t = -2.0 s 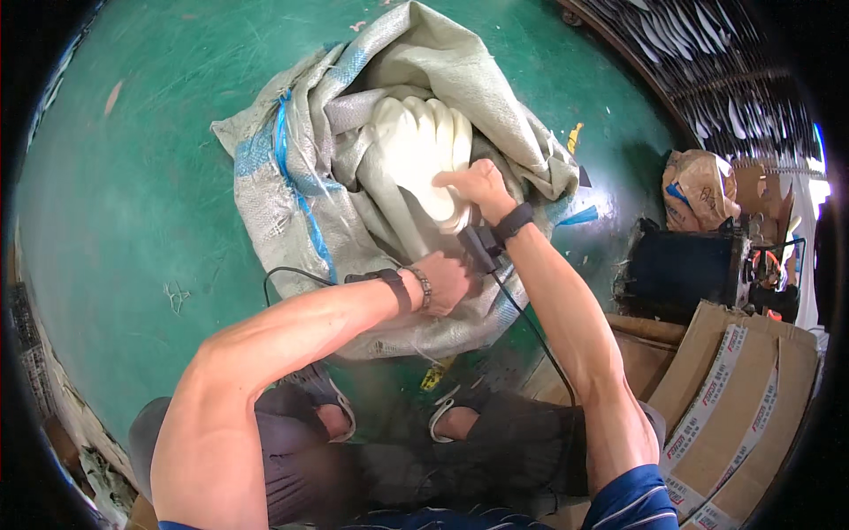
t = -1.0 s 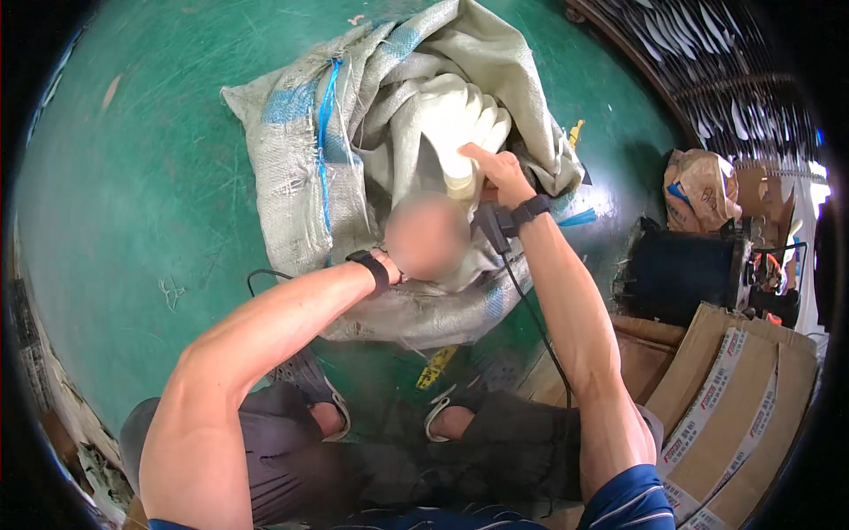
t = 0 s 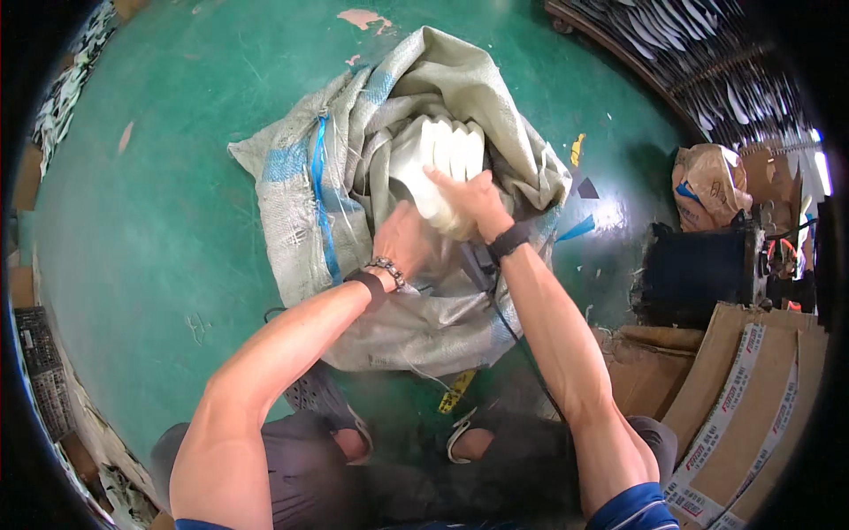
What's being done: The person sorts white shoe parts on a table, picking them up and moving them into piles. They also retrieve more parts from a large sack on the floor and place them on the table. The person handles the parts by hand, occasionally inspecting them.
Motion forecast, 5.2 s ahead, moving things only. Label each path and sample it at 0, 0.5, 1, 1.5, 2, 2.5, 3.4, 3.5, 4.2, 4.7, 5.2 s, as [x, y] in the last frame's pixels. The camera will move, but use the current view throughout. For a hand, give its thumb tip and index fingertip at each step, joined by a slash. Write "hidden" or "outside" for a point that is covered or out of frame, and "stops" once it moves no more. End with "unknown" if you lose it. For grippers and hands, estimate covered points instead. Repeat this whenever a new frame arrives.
large woven sack with blue stripes: [391, 212] [423, 204] [514, 50] [446, 116] [463, 150] [438, 179] [602, 266] [633, 280] [589, 277] stops
nested stack of white foam parts: [438, 162] [521, 107] [689, 63] [573, 198] [571, 229] [557, 259] hidden hidden hidden hidden hidden
left hand: [421, 228]/[429, 216] [366, 131]/[340, 82] outside [430, 283]/[419, 255] [402, 222]/[409, 191] [324, 175]/[328, 163] unknown
right hand: [432, 175]/[474, 182] [534, 145]/[569, 118] [675, 95]/[731, 109] [558, 210]/[590, 200] [556, 221]/[580, 219] [576, 276]/[593, 270] unknown

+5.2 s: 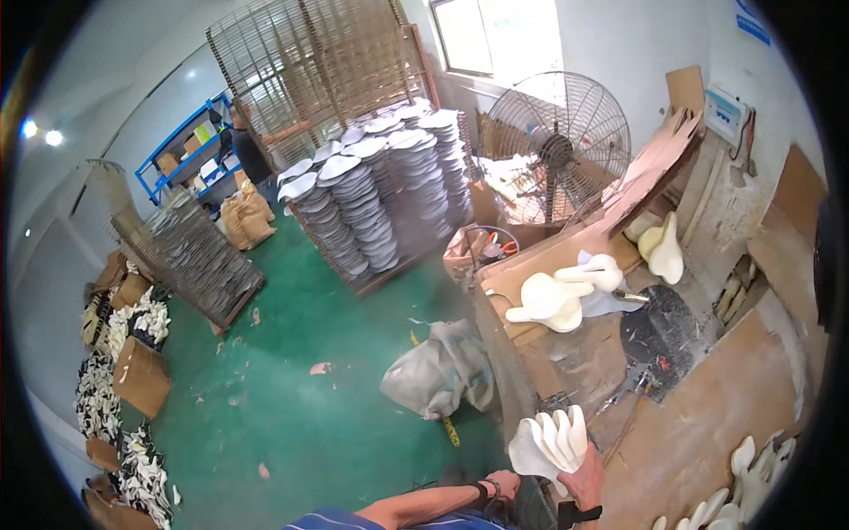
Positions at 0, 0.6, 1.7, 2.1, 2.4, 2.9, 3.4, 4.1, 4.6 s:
nested stack of white foam parts: [549, 444] [535, 477] [620, 458] [607, 461] [626, 473] [667, 453] stops
metal spray gun with hose: [634, 382] [634, 382] [634, 382] [634, 382] [634, 382] [634, 382] [634, 382] [628, 384] outside
left hand: [508, 496]/[511, 494] [505, 486]/[521, 445] [608, 473]/[613, 444] [588, 497]/[606, 452] [603, 500]/[617, 452] [541, 483]/[545, 463] [548, 427]/[549, 412] [612, 392]/[616, 405] outside
right hand: [561, 473]/[584, 445] [546, 507]/[560, 485] [606, 465]/[642, 444] [598, 471]/[622, 456] [626, 474]/[645, 467] [670, 455]/[688, 462] [637, 500]/[660, 503] outside outside

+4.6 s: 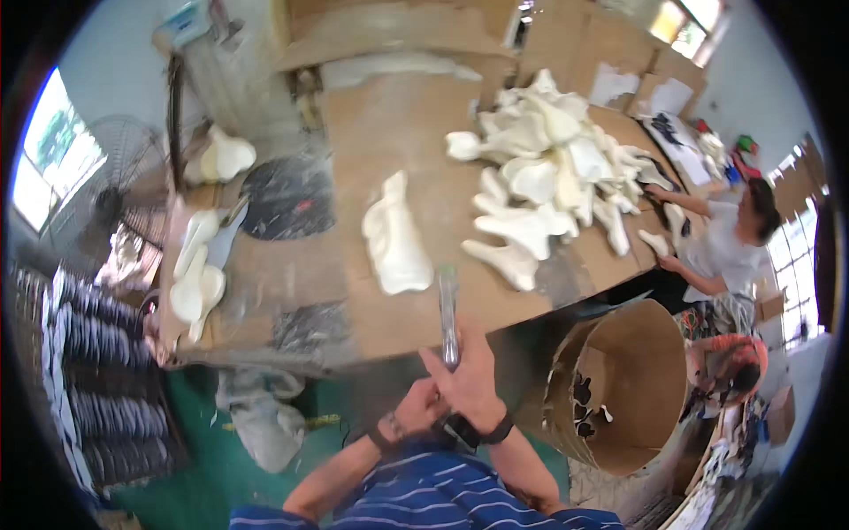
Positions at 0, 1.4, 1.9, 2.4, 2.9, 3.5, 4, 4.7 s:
metal spray gun with hose: [448, 318] [524, 391] [508, 407] [493, 393] [496, 376] [485, 371] [496, 360] [477, 353]
white saddle-shaped foam part: hidden [403, 253] [399, 258] [343, 299] [382, 263] [403, 256] [526, 152] [493, 171]
left hand: [449, 398]/[453, 389] [381, 276]/[379, 255] [378, 278]/[375, 260] [327, 321]/[322, 306] [362, 287]/[359, 268] [381, 274]/[376, 258] [416, 202]/[411, 177] [369, 254]/[368, 239]
right hand: [428, 356]/[448, 323] [511, 413]/[526, 370] [506, 429]/[513, 389] [494, 419]/[498, 378] [490, 406]/[505, 357] [476, 398]/[492, 360] [492, 388]/[502, 349] [475, 388]/[486, 344]

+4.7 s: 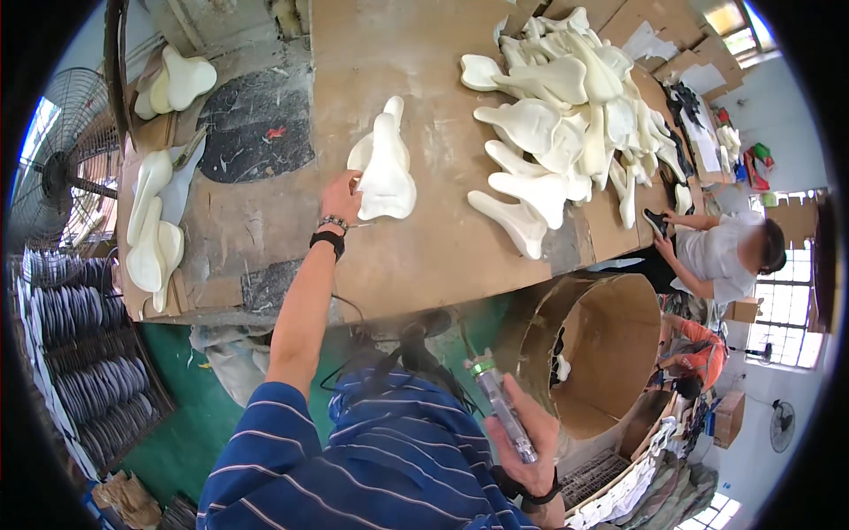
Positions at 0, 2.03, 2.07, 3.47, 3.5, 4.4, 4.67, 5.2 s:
metal spray gun with hose: [503, 408] [517, 354] [517, 350] [506, 324] [509, 325] [402, 215] [349, 182] [274, 139]
white saddle-shaped foam part: hidden [379, 152] [379, 152] [528, 115] [535, 122] [524, 122] stops
left hand: [358, 195]/[358, 176] [283, 203]/[279, 184] [285, 203]/[281, 185] [547, 135]/[548, 115] [541, 144]/[543, 125] [443, 295]/[448, 277] [325, 266]/[322, 279] [254, 214]/[264, 219]
right hand: [487, 422]/[507, 380] [516, 376]/[523, 313] [518, 372]/[525, 308] [528, 336]/[562, 294] [530, 335]/[563, 296] [396, 266]/[410, 195] [418, 295]/[431, 255] [433, 355]/[452, 330]

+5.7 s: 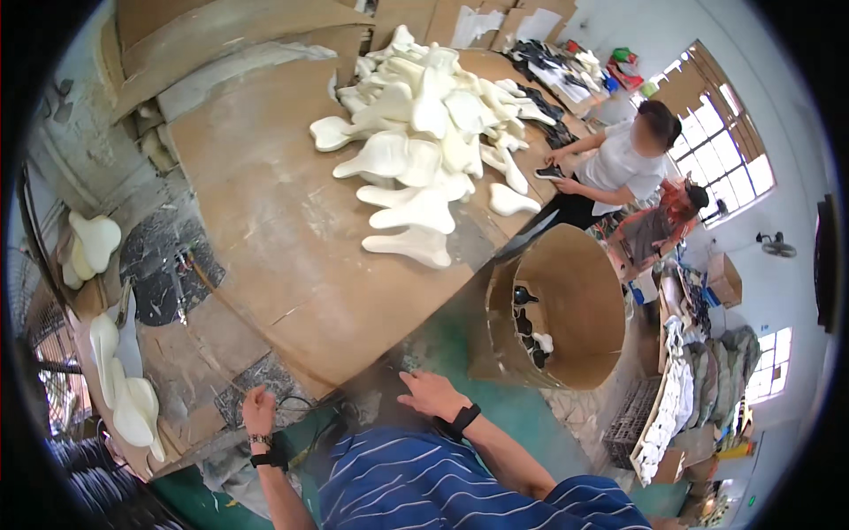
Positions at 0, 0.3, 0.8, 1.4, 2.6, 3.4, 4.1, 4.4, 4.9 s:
white saddle-shaped foam part: hidden hidden hidden hidden hidden hidden hidden [512, 99] [527, 108]
left hand: [267, 395]/[260, 386] [278, 395]/[271, 387] [315, 424]/[304, 419] [329, 402]/[321, 403] [388, 401]/[374, 404] [371, 378]/[360, 382] [380, 384]/[367, 385] [385, 351]/[369, 354] [385, 265]/[384, 276]
right hand: [402, 399]/[406, 377] [406, 384]/[407, 362] [408, 272]/[401, 248] [384, 224]/[381, 215] [372, 112]/[369, 103] [497, 99]/[512, 87] [515, 108]/[522, 112] [504, 105]/[518, 104] [538, 112]/[535, 113]

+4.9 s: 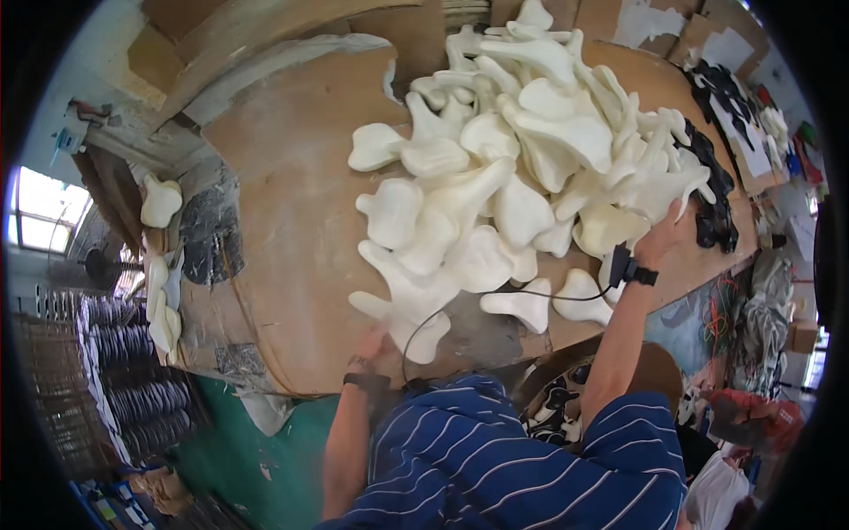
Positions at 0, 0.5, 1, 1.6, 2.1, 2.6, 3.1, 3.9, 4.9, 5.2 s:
white saddle-shaped foam part: [409, 327] [425, 306] [424, 301] hidden hidden hidden hidden hidden hidden hidden
white saddle-shaped foam part: [663, 185] [588, 254] [588, 269] hidden hidden hidden hidden hidden hidden hidden
white saddle-shaped foam part: hidden hidden hidden [643, 216] [617, 218] [588, 140] [568, 133] hidden hidden hidden
left hand: [384, 318]/[388, 323] [404, 273]/[408, 266] [404, 274]/[403, 264] [490, 230]/[476, 212] [455, 242]/[437, 229] [505, 262]/[502, 217] [360, 367]/[349, 348] [352, 399]/[339, 388] [355, 399]/[344, 388] [354, 408]/[343, 398]
right hand: [677, 202]/[676, 197] [584, 271]/[594, 267] [453, 220]/[478, 208] [619, 233]/[626, 232] [617, 237]/[614, 237] [579, 179]/[600, 160] [557, 172]/[545, 150] [399, 253]/[375, 242] [622, 101]/[641, 107] [531, 86]/[559, 60]

